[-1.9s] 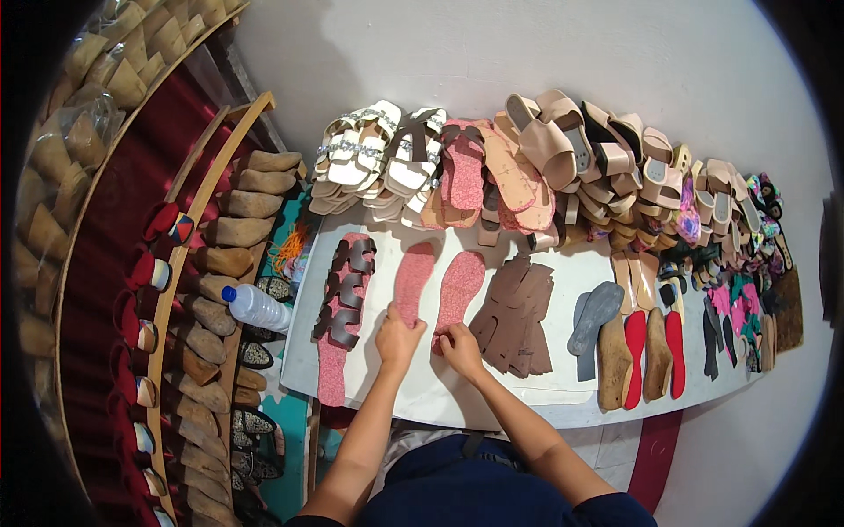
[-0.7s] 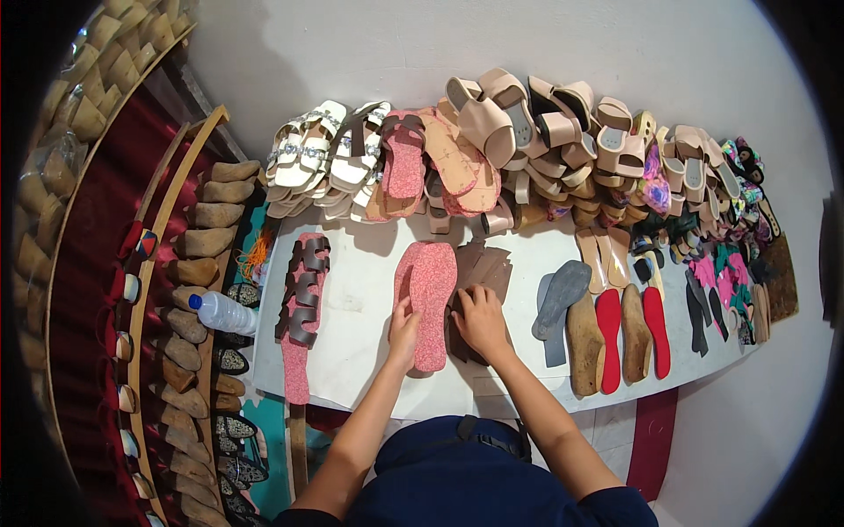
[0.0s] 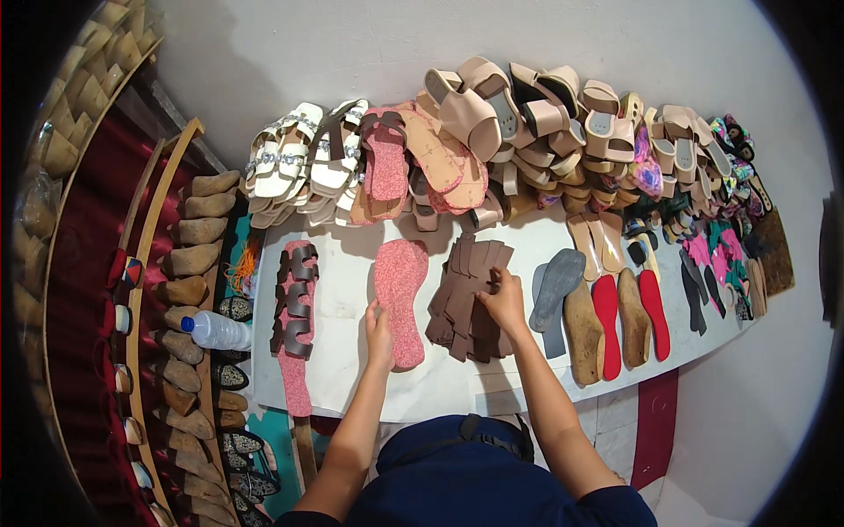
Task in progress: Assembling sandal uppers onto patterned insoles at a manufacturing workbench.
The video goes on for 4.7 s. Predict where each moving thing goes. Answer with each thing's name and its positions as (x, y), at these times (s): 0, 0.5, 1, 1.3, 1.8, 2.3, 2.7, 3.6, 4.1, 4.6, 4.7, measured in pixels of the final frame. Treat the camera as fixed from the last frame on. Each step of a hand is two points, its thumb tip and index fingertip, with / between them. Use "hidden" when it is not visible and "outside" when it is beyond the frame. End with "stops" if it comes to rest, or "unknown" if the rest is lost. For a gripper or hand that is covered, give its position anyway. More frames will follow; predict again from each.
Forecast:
pink patterned insole: (401, 302) (424, 310) (447, 312) (458, 320) (458, 317) (469, 317) (469, 313) (467, 308) (469, 307) (463, 317) (463, 317)
brown H-shaped sandal upper: (483, 290) (500, 281) (517, 273) (472, 287) (471, 291) (479, 293) (483, 282) (473, 278) (476, 275) (463, 285) (462, 288)
left hand: (386, 309)/(383, 298) (404, 312)/(410, 303) (418, 309)/(434, 302) (414, 312)/(437, 302) (427, 316)/(435, 313) (444, 313)/(451, 304) (444, 311)/(451, 301) (440, 310)/(449, 301) stops
right hand: (481, 294)/(496, 269) (513, 291)/(510, 276) (518, 286)/(513, 266) (480, 304)/(478, 291) (495, 303)/(515, 274) (504, 294)/(528, 273) (511, 282)/(532, 264) (510, 306)/(514, 290) (485, 321)/(491, 299) (482, 311)/(487, 293) (481, 312)/(486, 294)

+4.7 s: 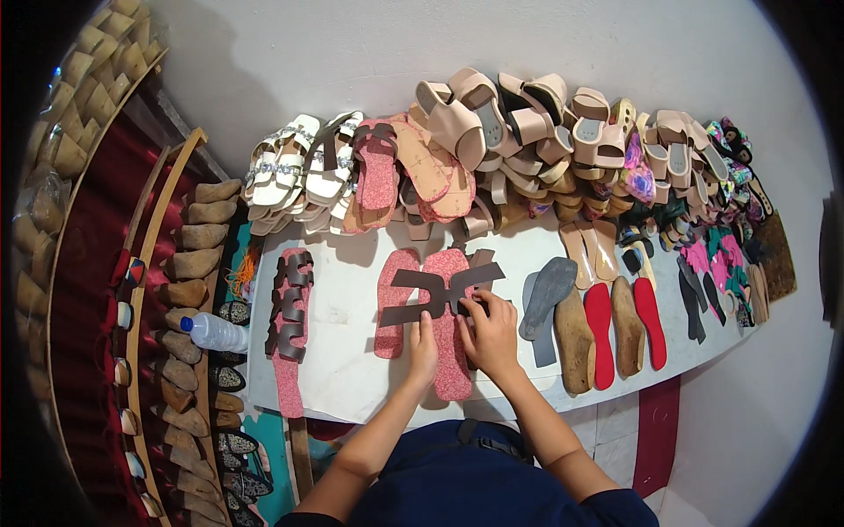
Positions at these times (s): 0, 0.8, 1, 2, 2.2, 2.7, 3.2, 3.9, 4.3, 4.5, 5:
brown H-shaped sandal upper: (447, 295) (454, 293) (452, 296) (462, 294) (459, 293) (468, 298) (470, 299) stops
left hand: (424, 314)/(431, 306) (428, 311)/(438, 318) (429, 310)/(439, 314) (438, 309)/(442, 307) (437, 307)/(442, 309) (444, 308)/(444, 304) (446, 311)/(447, 308) (450, 312)/(438, 323) stops
right hand: (465, 319)/(469, 301) (490, 286)/(497, 268) (486, 292)/(496, 265) (487, 280)/(484, 266) (485, 279)/(478, 267) (489, 281)/(478, 283) (491, 282)/(483, 285) (478, 281)/(467, 267) (461, 293)/(475, 284) (461, 294)/(476, 288) (472, 277)/(479, 286)

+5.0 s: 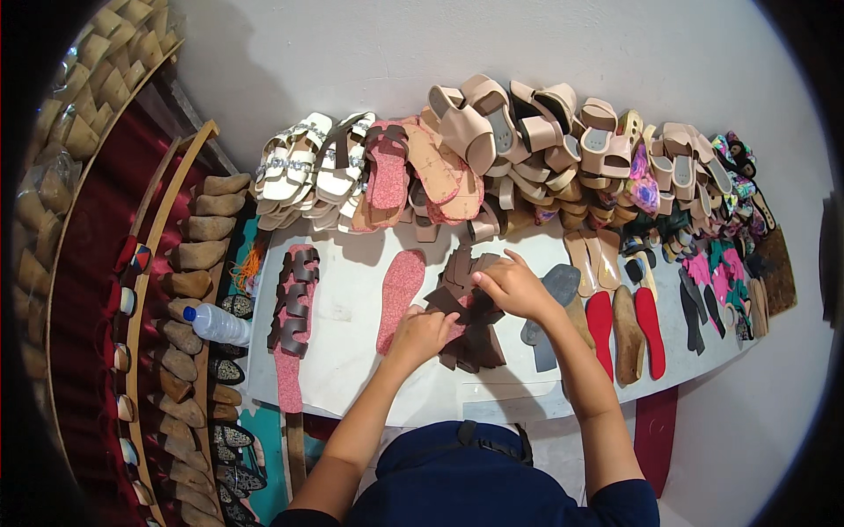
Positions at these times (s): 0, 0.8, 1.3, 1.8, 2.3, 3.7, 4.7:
pink patterned insole: (455, 328) (453, 339) (446, 309) (451, 298) (452, 295) (454, 311) (467, 310)
brown H-shaped sandal upper: (472, 307) (473, 307) (452, 281) (458, 274) (459, 272) (457, 285) (474, 281)
left hand: (454, 319)/(438, 327) (453, 316)/(442, 328) (428, 294)/(429, 294) (432, 289)/(435, 286) (434, 292)/(437, 287) (426, 326)/(429, 311) (410, 331)/(408, 308)
right hand: (478, 278)/(484, 288) (485, 267)/(488, 270) (468, 314)/(475, 306) (472, 294)/(463, 301) (469, 295)/(459, 289) (470, 306)/(461, 296) (482, 303)/(473, 293)

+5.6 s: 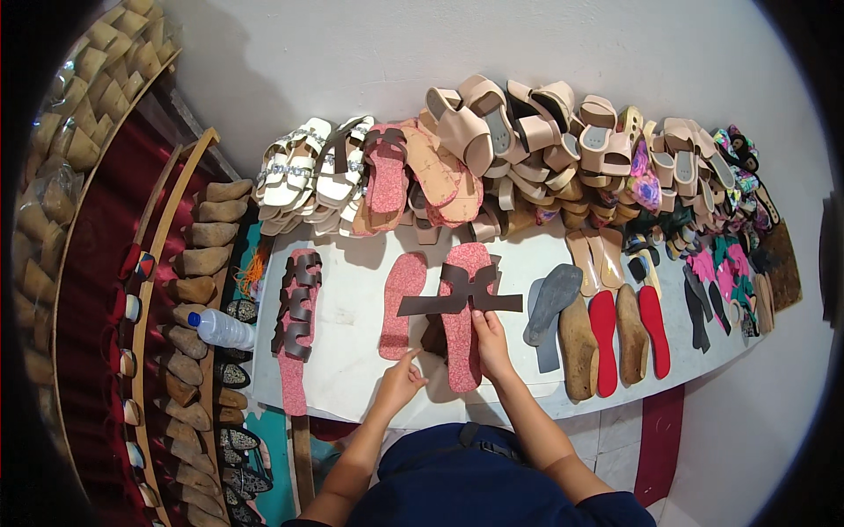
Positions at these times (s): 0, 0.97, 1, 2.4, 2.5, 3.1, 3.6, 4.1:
brown H-shaped sandal upper: (468, 290) (465, 293) (465, 293) (453, 291) (455, 288) (442, 284) (446, 283) (454, 285)
left hand: (423, 379)/(419, 349) (417, 313)/(415, 306) (418, 312)/(415, 305) (441, 319)/(437, 304) (446, 319)/(440, 303) (436, 313)/(430, 301) (442, 314)/(438, 302) (448, 314)/(443, 301)
right hand: (477, 312)/(467, 303) (472, 316)/(464, 304) (471, 316)/(463, 304) (462, 315)/(458, 309) (465, 313)/(460, 313) (481, 309)/(484, 292) (478, 304)/(476, 297) (469, 310)/(469, 297)

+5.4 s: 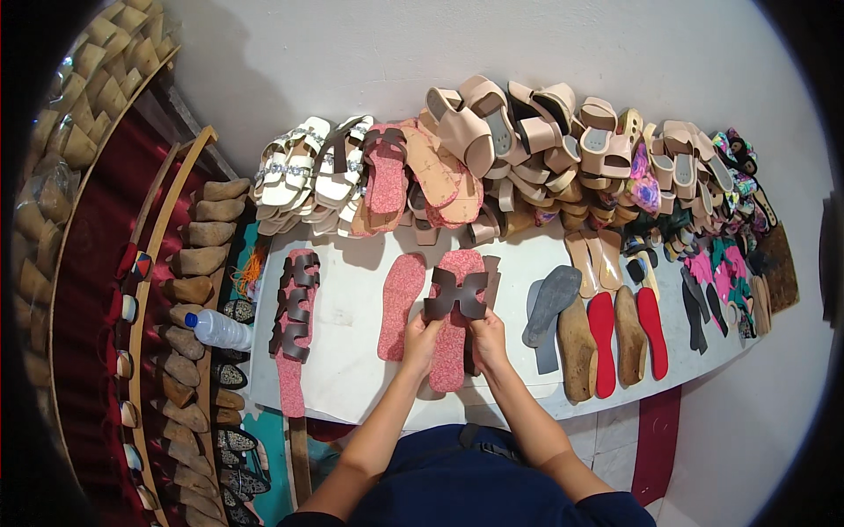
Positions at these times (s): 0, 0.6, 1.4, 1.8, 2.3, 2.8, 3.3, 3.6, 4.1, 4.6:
pink patterned insole: (454, 321) (448, 317) (463, 320) (462, 319) (438, 324) (423, 322) (419, 324) (428, 325) (456, 319) (457, 317)
brown H-shaped sandal upper: (458, 294) (445, 288) (465, 296) (465, 297) (431, 302) (401, 309) (397, 309) (414, 303) (453, 291) (452, 289)
left hand: (444, 315)/(445, 307) (434, 311)/(437, 303) (451, 317)/(450, 309) (450, 317)/(451, 309) (416, 313)/(437, 310) (435, 315)/(443, 330) (431, 311)/(428, 326) (415, 312)/(438, 320) (432, 311)/(436, 298) (432, 308)/(438, 298)
right hand: (466, 312)/(464, 303) (478, 311)/(477, 299) (478, 310)/(475, 300) (481, 307)/(476, 299) (456, 332)/(461, 318) (420, 348)/(414, 333) (428, 363)/(422, 350) (445, 338)/(440, 324) (495, 309)/(494, 303) (491, 304)/(489, 302)

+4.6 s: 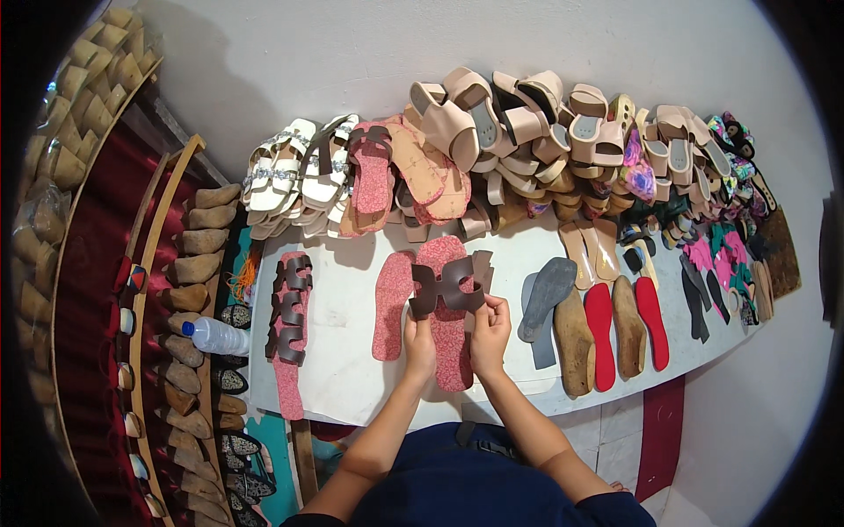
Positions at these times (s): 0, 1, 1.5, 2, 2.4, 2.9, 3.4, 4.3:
pink patterned insole: (448, 315) (394, 309) (390, 321) (405, 314) (414, 317) (439, 320) stops
brown H-shaped sandal upper: (442, 287) (380, 275) (380, 290) (395, 283) (401, 285) (433, 288) stops
left hand: (422, 307)/(429, 297) (378, 306)/(380, 295) (374, 320)/(374, 311) (389, 313)/(390, 302) (397, 317)/(396, 302) (423, 317)/(421, 304) (430, 315)/(429, 301) (431, 317)/(426, 301)
right hand: (482, 301)/(480, 299) (431, 354)/(427, 350) (420, 343)/(420, 339) (423, 354)/(417, 348) (438, 382)/(428, 380) (457, 323)/(452, 321) (469, 309)/(449, 311) (459, 320)/(454, 317)

